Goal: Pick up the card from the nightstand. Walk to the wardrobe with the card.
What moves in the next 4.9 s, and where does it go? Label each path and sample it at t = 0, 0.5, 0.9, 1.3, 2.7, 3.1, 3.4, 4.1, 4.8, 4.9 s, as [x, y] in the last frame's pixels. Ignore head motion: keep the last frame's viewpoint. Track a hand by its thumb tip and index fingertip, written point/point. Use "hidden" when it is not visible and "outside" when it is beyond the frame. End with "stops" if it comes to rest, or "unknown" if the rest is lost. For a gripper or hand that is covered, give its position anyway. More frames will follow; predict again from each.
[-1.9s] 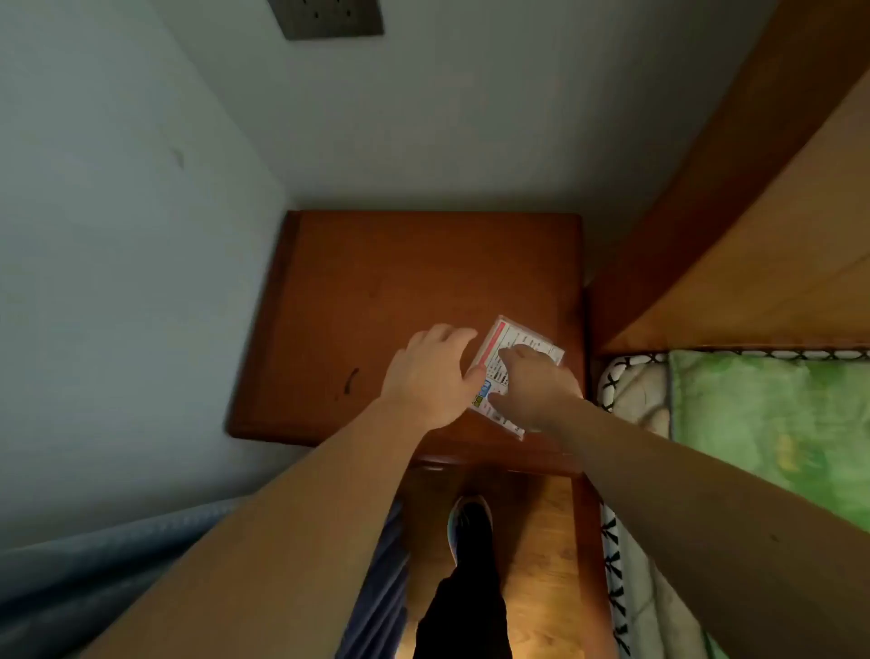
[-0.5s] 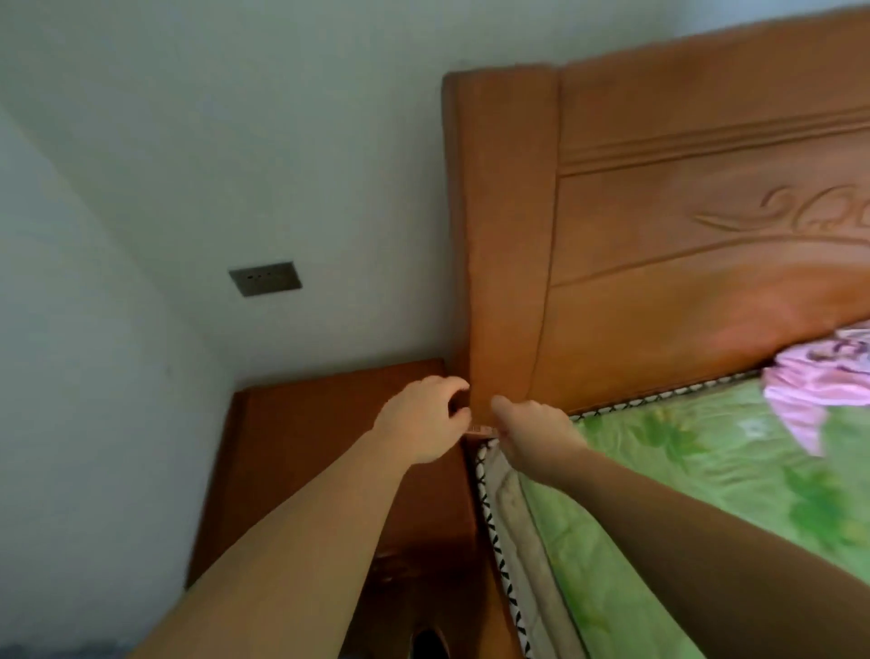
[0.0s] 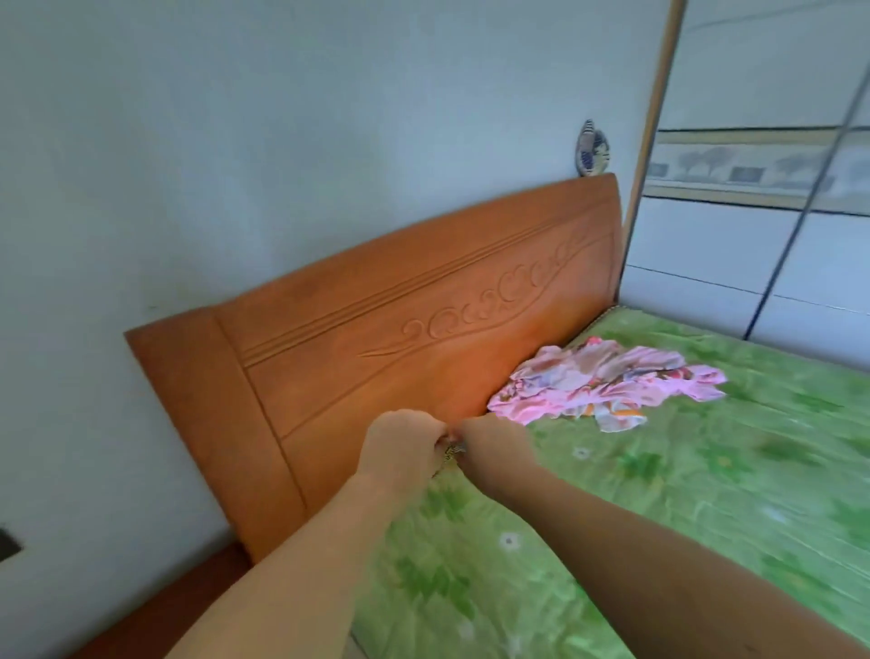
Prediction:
orange and white printed card packet: [450, 447] outside hidden hidden hidden hidden hidden hidden hidden hidden
left hand: [442, 435]/[439, 438] [866, 489]/[859, 440] unknown
right hand: [467, 443]/[463, 442] outside unknown

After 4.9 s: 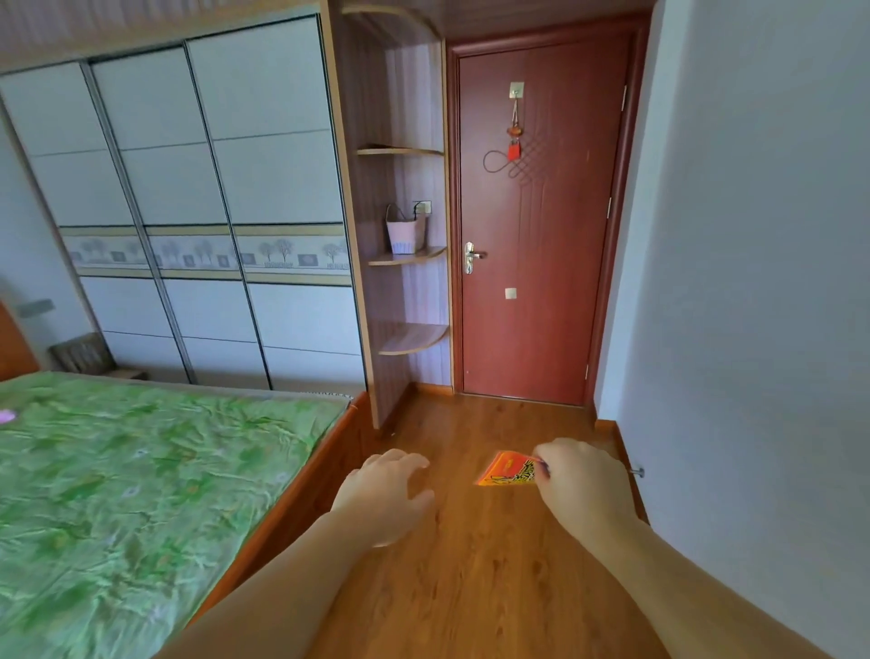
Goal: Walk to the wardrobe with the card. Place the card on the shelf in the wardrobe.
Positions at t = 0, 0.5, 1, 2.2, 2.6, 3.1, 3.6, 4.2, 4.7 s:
orange and white printed card packet: [511, 470] [477, 380] [429, 303] [416, 251] [410, 230] [403, 240] [398, 250] [392, 255] [389, 256]
left hand: [436, 486]/[431, 457] [438, 379]/[436, 366] [403, 312]/[402, 304] [406, 253]/[405, 247] [400, 236]/[399, 230] [391, 239]/[394, 239] [391, 249]/[393, 250] [386, 255]/[386, 258] [386, 255]/[386, 258]
right hand: [532, 459]/[534, 459] [485, 371]/[489, 370] [441, 297]/[442, 301] [425, 247]/[425, 251] [416, 227]/[417, 230] [409, 239]/[410, 238] [393, 255]/[399, 258] [393, 256]/[394, 256] [391, 256]/[390, 254]

